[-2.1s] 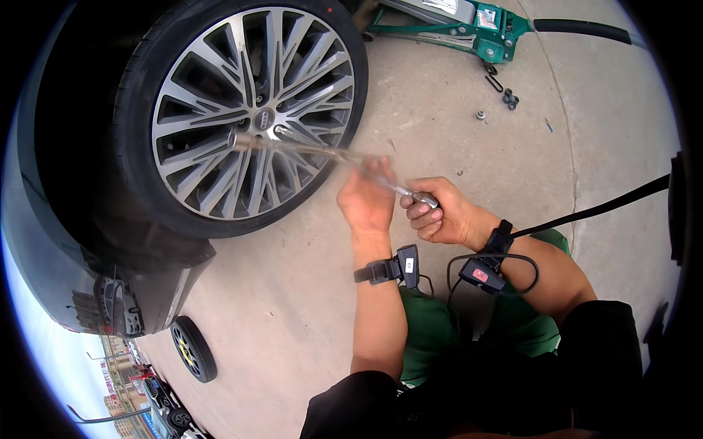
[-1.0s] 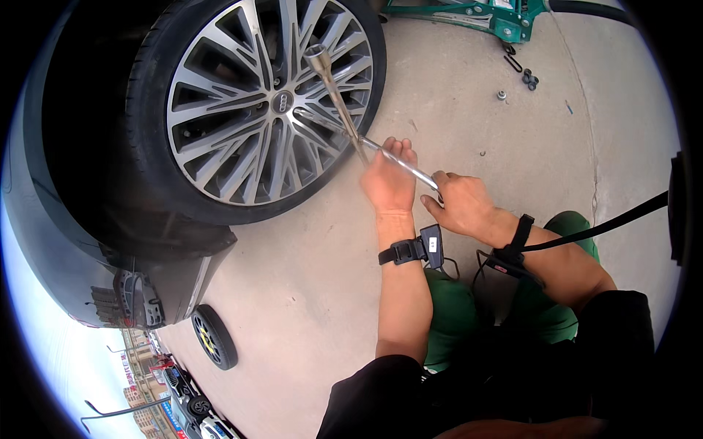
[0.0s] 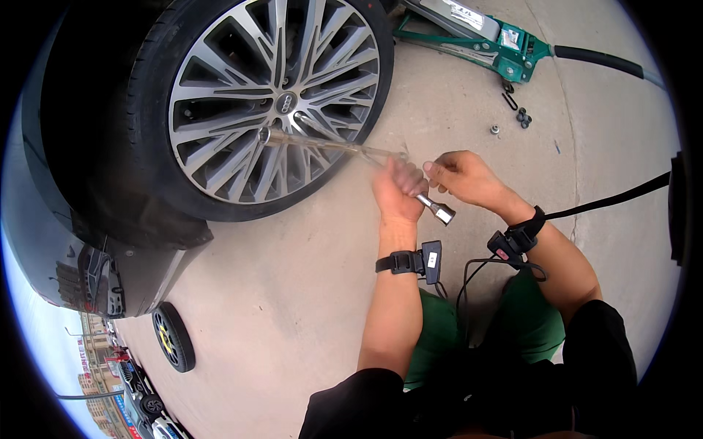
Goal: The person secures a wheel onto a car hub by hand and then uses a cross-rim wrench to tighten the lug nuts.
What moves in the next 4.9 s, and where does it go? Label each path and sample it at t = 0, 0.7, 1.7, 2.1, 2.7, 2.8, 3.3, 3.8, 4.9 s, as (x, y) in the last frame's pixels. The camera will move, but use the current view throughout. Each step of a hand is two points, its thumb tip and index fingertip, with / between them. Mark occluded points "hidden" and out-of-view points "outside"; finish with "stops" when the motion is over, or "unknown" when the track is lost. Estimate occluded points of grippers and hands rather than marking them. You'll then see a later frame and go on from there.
chrome cross lug wrench: (360, 150) (341, 139) (354, 149) (360, 146) (349, 150) (346, 146) (366, 151) (355, 150) (360, 143)
left hand: (389, 153)/(398, 165) (402, 150)/(405, 165) (391, 153)/(399, 163) (399, 149)/(407, 159) (394, 150)/(401, 162) (395, 152)/(402, 164) (395, 158)/(400, 172) (391, 161)/(397, 175) (409, 149)/(413, 169)
right hand: (428, 160)/(433, 171) (423, 103)/(427, 94) (582, 113)/(572, 104) unknown

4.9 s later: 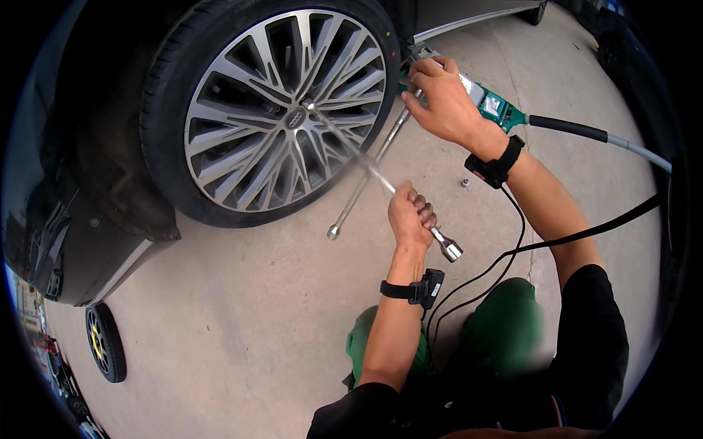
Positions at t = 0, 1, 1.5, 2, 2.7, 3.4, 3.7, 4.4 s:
chrome cross lug wrench: (369, 167) (368, 136) (368, 138) (369, 136) (366, 141) (372, 141) (368, 138) (359, 141)
left hand: (408, 181)/(410, 198) (394, 154)/(408, 161) (395, 161)/(412, 152) (415, 165)/(442, 156) (403, 174)/(422, 176) (408, 170)/(425, 175) (407, 166)/(425, 169) (405, 173)/(421, 177)
right hand: (414, 94)/(418, 84) (428, 215)/(424, 215) (456, 205)/(454, 203) (455, 185)/(449, 201) (451, 167)/(453, 163) (411, 142)/(405, 150) (399, 162)/(402, 160) (390, 154)/(377, 163)

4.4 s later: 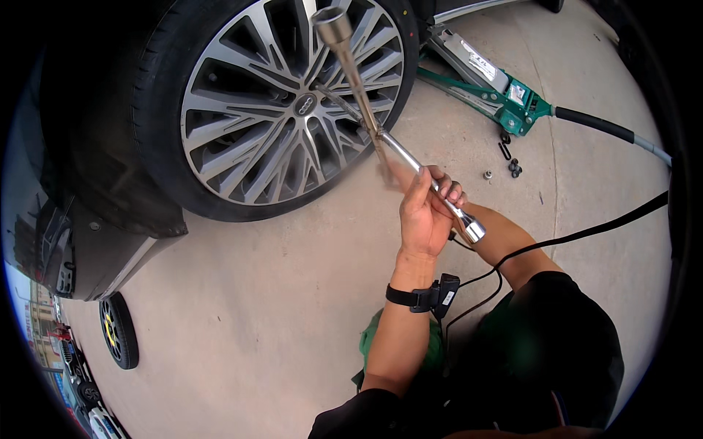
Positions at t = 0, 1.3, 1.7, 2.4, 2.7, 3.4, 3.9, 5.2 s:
chrome cross lug wrench: (376, 132) (382, 131) (386, 129) (376, 134) (373, 130) (388, 173) (372, 163) (371, 170)
left hand: (426, 169)/(444, 174) (427, 165)/(445, 168) (438, 165)/(451, 168) (425, 168)/(439, 170) (415, 168)/(429, 170) (431, 197)/(439, 215) (417, 187)/(426, 204) (413, 198)/(416, 211)
right hand: (410, 144)/(397, 153) (439, 60)/(438, 53) (415, 133)/(406, 142) (429, 31)/(445, 41) (428, 115)/(425, 134) (445, 97)/(454, 108) (348, 87)/(366, 86) (412, 170)/(410, 170)

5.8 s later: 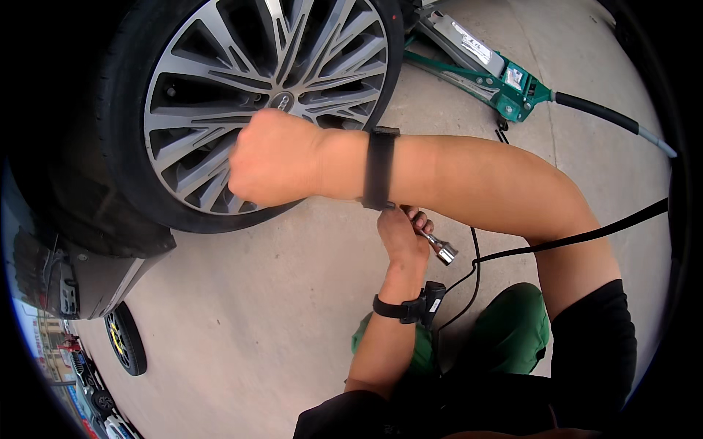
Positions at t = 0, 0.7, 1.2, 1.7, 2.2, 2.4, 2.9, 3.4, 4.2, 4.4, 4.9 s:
chrome cross lug wrench: (409, 217) (354, 179) (366, 189) (341, 182) (329, 181) (337, 156) (321, 159) (317, 161) (324, 158) (368, 160) (369, 160)
left hand: (395, 192)/(403, 204) (404, 198)/(408, 213) (419, 206)/(424, 224) (408, 203)/(415, 223) (390, 189)/(396, 206) (387, 191)/(395, 199) (370, 189)/(382, 188) (366, 182)/(385, 188) (353, 190)/(368, 209) (402, 193)/(414, 217) (400, 185)/(410, 205)
right hand: (261, 183)/(271, 172) (398, 62)/(408, 83) (384, 50)/(404, 70) (356, 23)/(380, 46) (269, 135)/(234, 134) (436, 114)/(408, 101) (429, 205)/(426, 205) (299, 65)/(321, 41) (394, 100)/(411, 107) (434, 92)/(449, 99) (436, 90)/(455, 96)

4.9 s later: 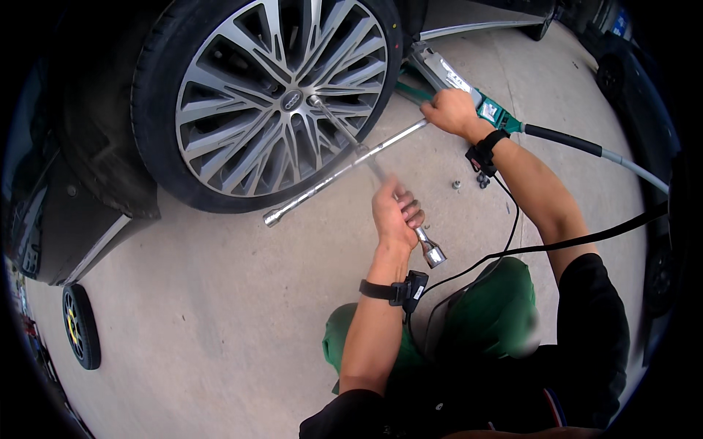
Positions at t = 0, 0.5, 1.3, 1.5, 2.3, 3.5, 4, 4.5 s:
chrome cross lug wrench: (365, 155) (367, 144) (367, 146) (363, 149) (368, 141) (369, 145) (356, 177) (348, 171)
left hand: (391, 175)/(400, 192) (395, 162)/(402, 178) (390, 158)/(396, 163) (390, 163)/(395, 165) (397, 154)/(406, 150) (391, 152)/(401, 166) (378, 184)/(384, 199) (367, 177)/(371, 191)
right hand: (427, 105)/(440, 112) (367, 101)/(369, 91) (431, 127)/(423, 116) (415, 88)/(400, 63) (431, 211)/(424, 212) (381, 70)/(396, 70) (370, 100)/(396, 102) (348, 106)/(366, 104)

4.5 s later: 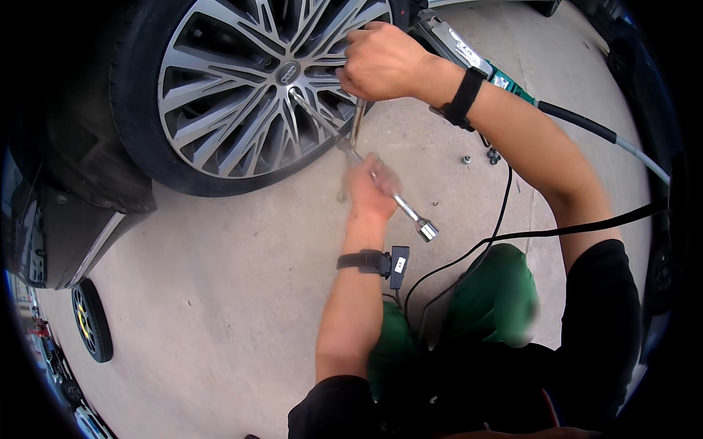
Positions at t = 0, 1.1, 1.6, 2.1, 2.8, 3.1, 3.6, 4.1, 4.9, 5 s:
chrome cross lug wrench: (349, 149) (363, 149) (363, 125) (364, 103) (366, 104) (374, 112) (357, 137) (331, 127) (348, 113) (339, 121)
left hand: (371, 154)/(375, 169) (389, 157)/(393, 175) (389, 134)/(394, 156) (390, 112)/(399, 130) (387, 116)/(404, 128) (400, 116)/(418, 129) (380, 143)/(397, 166) (351, 137)/(369, 156) (364, 127)/(383, 143) (361, 127)/(380, 142)
right hand: (348, 78)/(368, 77) (388, 62)/(408, 66) (396, 36)/(420, 41) (403, 14)/(420, 21) (402, 39)/(428, 47) (415, 51)/(428, 60) (403, 63)/(424, 69) (364, 43)/(395, 46) outside/(398, 4) (380, 22)/(401, 27)

